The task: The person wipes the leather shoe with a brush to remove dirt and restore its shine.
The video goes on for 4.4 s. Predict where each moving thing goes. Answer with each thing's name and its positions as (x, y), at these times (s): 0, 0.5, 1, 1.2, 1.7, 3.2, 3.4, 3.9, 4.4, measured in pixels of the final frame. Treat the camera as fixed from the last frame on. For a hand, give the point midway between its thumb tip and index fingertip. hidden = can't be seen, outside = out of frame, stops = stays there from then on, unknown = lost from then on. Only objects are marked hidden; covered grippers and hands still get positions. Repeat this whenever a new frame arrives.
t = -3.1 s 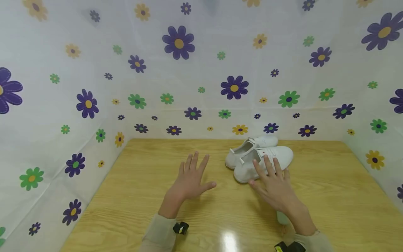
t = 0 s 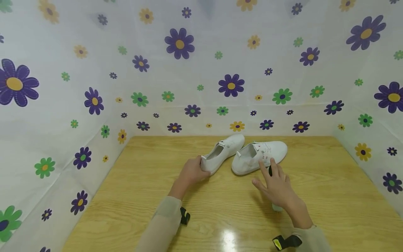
white leather shoe: (222, 153) (211, 160) (206, 166) (208, 165) (194, 170) (225, 168) (226, 168) stops
left hand: (200, 165) (188, 173) (178, 174) (184, 171) (169, 174) (195, 167) (195, 164) (197, 168) (197, 169)

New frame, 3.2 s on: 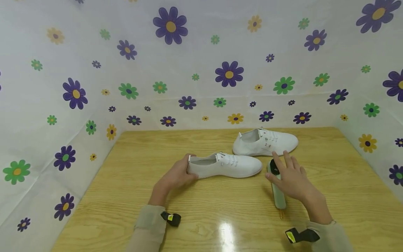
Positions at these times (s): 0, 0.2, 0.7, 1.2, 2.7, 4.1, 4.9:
left hand: (191, 164) (192, 161) (194, 165) (194, 166) (193, 172) (191, 165) (191, 164)
right hand: (258, 160) (258, 161) (258, 162) (261, 161) (265, 183) (263, 183) (268, 181)

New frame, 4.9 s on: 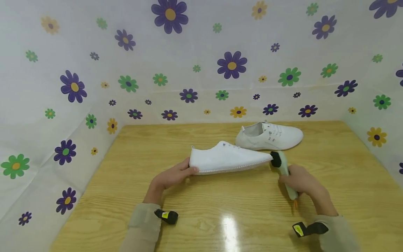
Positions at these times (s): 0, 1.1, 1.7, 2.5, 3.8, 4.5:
pale green shoe brush: (285, 174) (228, 149) (208, 159) (205, 161) (212, 163) (216, 159)
right hand: (272, 176) (222, 146) (203, 158) (202, 160) (207, 160) (213, 157)

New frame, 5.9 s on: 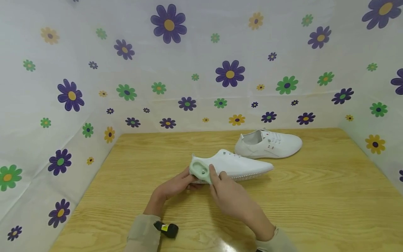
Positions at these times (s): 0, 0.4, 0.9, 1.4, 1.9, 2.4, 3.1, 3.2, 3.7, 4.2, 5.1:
pale green shoe brush: (203, 173) (201, 172) (205, 167) (211, 164) (218, 164) (221, 163) (214, 172) (220, 167) (222, 167) stops
right hand: (205, 171) (203, 170) (205, 168) (210, 165) (216, 165) (219, 164) (215, 169) (219, 165) (221, 167) stops

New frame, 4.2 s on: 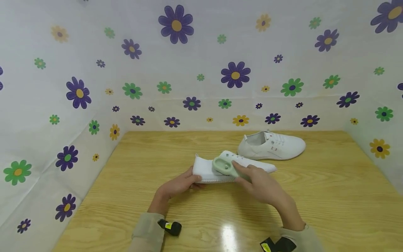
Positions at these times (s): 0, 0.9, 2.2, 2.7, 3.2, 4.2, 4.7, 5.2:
pale green shoe brush: (228, 168) (228, 167) (224, 172) (233, 169) (249, 163) (235, 168) (240, 162) (260, 163)
right hand: (228, 167) (228, 167) (225, 171) (233, 167) (245, 164) (236, 166) (239, 163) (255, 163)

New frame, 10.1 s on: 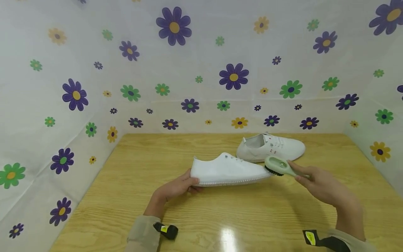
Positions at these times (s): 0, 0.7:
pale green shoe brush: (283, 168) (274, 165)

